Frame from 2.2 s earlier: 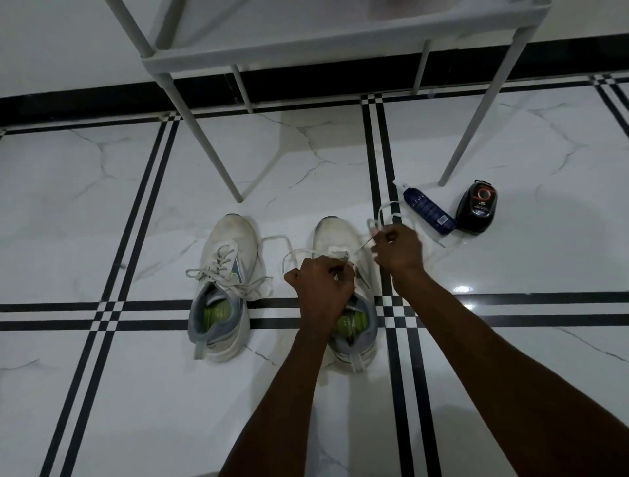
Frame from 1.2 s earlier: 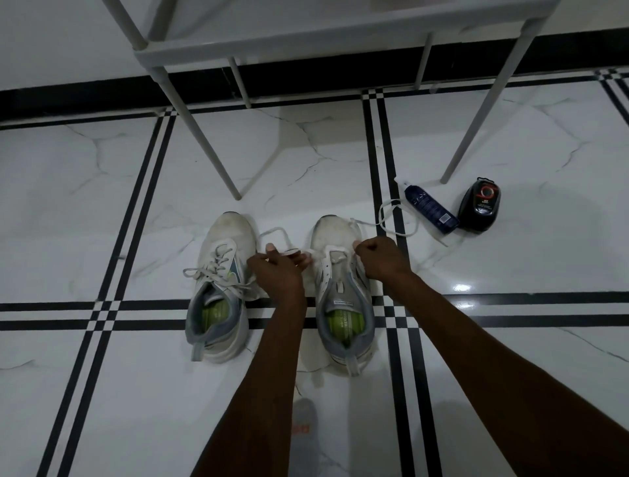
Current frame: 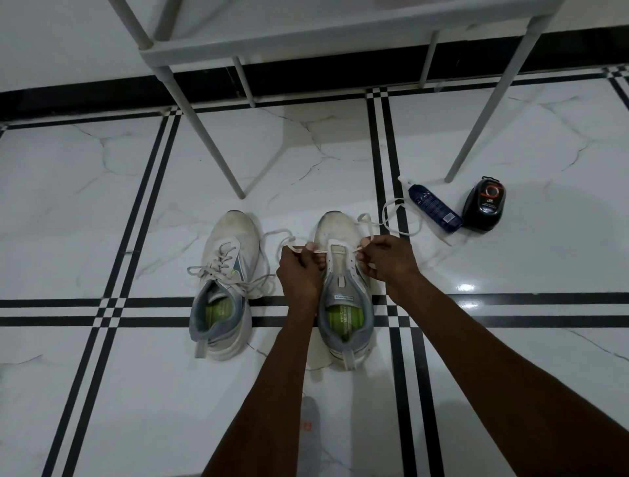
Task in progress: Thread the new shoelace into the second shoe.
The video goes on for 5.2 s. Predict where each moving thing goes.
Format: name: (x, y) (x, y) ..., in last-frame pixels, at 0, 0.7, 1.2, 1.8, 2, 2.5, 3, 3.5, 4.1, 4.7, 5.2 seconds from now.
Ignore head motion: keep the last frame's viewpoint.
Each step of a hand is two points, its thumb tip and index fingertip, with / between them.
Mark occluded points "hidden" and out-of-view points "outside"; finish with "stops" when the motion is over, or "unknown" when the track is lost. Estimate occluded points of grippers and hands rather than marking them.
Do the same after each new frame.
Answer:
white shoelace: (342, 246) (343, 243) (355, 211) (348, 95) (346, 4) outside outside (347, 177) (352, 212) (334, 236) (334, 240)
left hand: (305, 242)/(309, 253) (312, 240)/(316, 251) (303, 194)/(322, 199) outside/(299, 5) outside outside outside (293, 153)/(306, 153) (335, 235)/(316, 247) (299, 239)/(303, 249) (296, 238)/(300, 249)
right hand: (362, 241)/(362, 242) (370, 236)/(368, 243) (359, 187)/(345, 194) outside/(323, 0) outside unknown

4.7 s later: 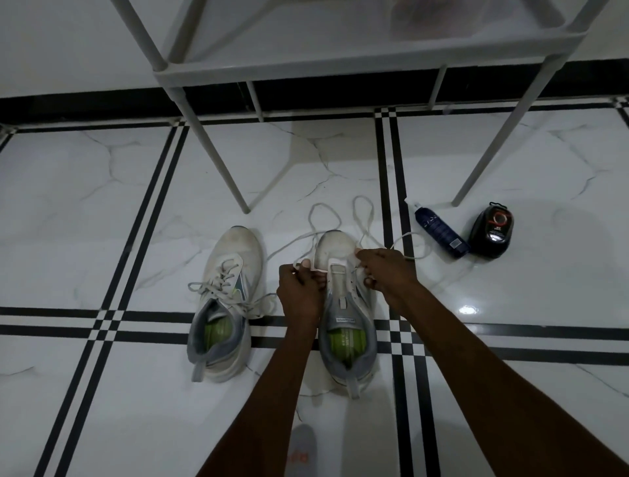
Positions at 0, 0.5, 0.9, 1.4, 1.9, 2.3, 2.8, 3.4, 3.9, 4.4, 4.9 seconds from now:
white shoelace: (339, 258) (338, 262) (340, 262) (342, 262) (344, 253) (358, 228) (364, 88) outside outside outside (366, 217)
left hand: (303, 259)/(306, 270) (301, 258)/(304, 269) (325, 262)/(324, 277) (325, 261)/(324, 279) (319, 253)/(326, 267) (307, 192)/(327, 205) outside unknown
right hand: (355, 251)/(358, 262) (360, 249)/(362, 261) (369, 249)/(369, 256) (376, 248)/(374, 257) (363, 243)/(356, 249) (366, 191)/(349, 200) outside unknown

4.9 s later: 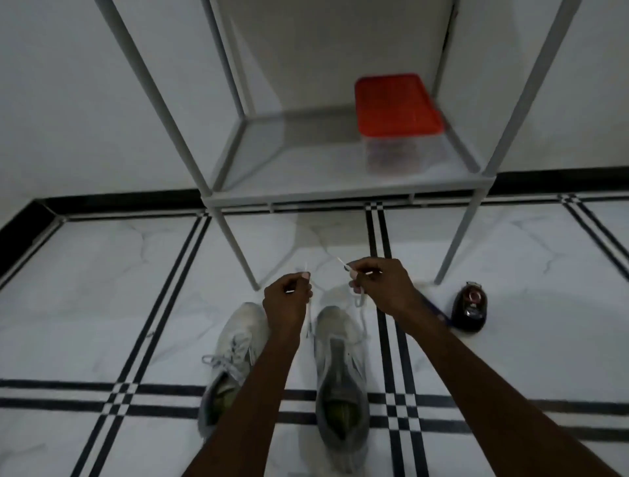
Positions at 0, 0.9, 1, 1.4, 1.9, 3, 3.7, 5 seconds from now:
white shoelace: (356, 295) (327, 338) (328, 338) (326, 335) (328, 334) (306, 336) (310, 322) (313, 317)
white sneaker with green insole: (340, 384) (340, 384) (340, 384) (346, 378) (347, 378) (349, 375) (351, 376) (357, 377)
left hand: (308, 274)/(311, 278) (324, 351)/(330, 348) (326, 350)/(330, 345) (324, 343)/(333, 351) (330, 346)/(335, 348) (256, 332)/(254, 322) (332, 343)/(327, 340) (332, 337)/(330, 347)
right hand: (356, 273)/(350, 271) (342, 350)/(341, 349) (344, 349)/(342, 350) (341, 344)/(341, 347) (344, 345)/(341, 341) (341, 353)/(341, 352) (346, 352)/(346, 350) (356, 341)/(360, 340)

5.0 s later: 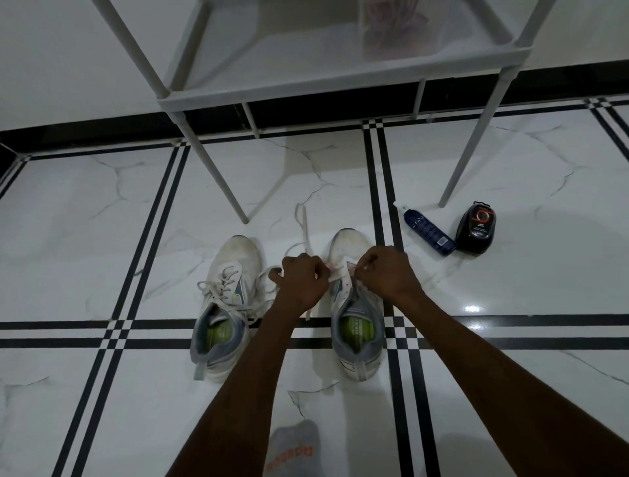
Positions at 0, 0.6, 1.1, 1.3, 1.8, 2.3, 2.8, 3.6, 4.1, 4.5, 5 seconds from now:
white shoelace: (307, 248) (297, 244) (296, 248) (308, 238) (307, 245) (319, 247) (333, 251) (328, 254) stops
left hand: (328, 266)/(326, 277) (275, 238)/(274, 264) (289, 240)/(290, 266) (287, 241)/(289, 266) (294, 241)/(297, 265) (308, 234)/(302, 245) (344, 262)/(346, 264) (351, 271)/(348, 271) (353, 267)/(347, 269) (353, 267)/(350, 268) (360, 266)/(357, 283)
right hand: (353, 269)/(357, 268) (330, 243)/(329, 229) (310, 249)/(299, 243) (349, 228)/(341, 210) (317, 247)/(307, 226) (344, 264)/(338, 253) (352, 285)/(365, 283) (368, 274)/(364, 270) (363, 270)/(360, 271) stops

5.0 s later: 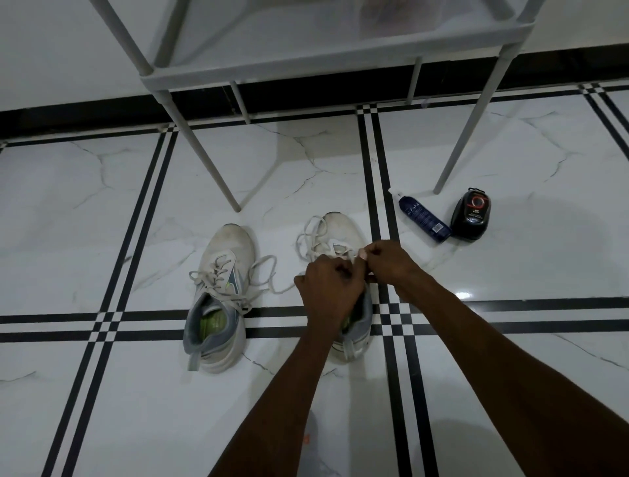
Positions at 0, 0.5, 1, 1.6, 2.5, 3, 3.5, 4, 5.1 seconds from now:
white shoelace: (319, 242) (326, 248) (417, 237) (371, 260) (363, 234) (349, 226) (352, 245) (339, 243) (326, 252)
left hand: (356, 253)/(353, 271) (349, 261)/(349, 272) (352, 260)/(350, 273) (348, 265)/(347, 279) (370, 238)/(372, 230) (326, 220)/(328, 216) (349, 245)/(345, 219) (336, 237)/(321, 229) (328, 262)/(332, 256)
right hand: (360, 255)/(358, 261) (359, 261)/(359, 260) (358, 259)/(360, 258) (373, 263)/(372, 266) (371, 219)/(375, 229) (370, 223)/(375, 231) (362, 226)/(368, 231) (351, 235)/(347, 237) (344, 254)/(345, 261)

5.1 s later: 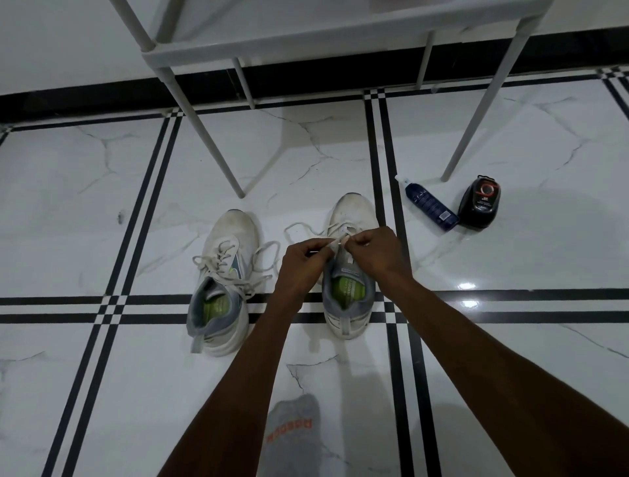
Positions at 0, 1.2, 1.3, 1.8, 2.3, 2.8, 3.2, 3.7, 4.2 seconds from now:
white shoelace: (330, 238) (294, 234) (295, 230) (297, 234) (306, 241) (332, 248) (324, 250) (308, 219) (309, 221)
left hand: (332, 248)/(336, 242) (222, 225)/(222, 219) (250, 219)/(244, 206) (246, 233)/(237, 230) (266, 232)/(266, 224) (332, 248)/(329, 253) (320, 241)/(321, 260) (291, 213)/(290, 239) (300, 213)/(302, 235)
right hand: (348, 240)/(349, 247) (350, 252)/(355, 256) (347, 252)/(353, 256) (346, 253)/(347, 251) (347, 254)/(350, 254) (352, 253)/(353, 256) (366, 213)/(363, 215) (352, 209)/(352, 196) (320, 214)/(314, 201)

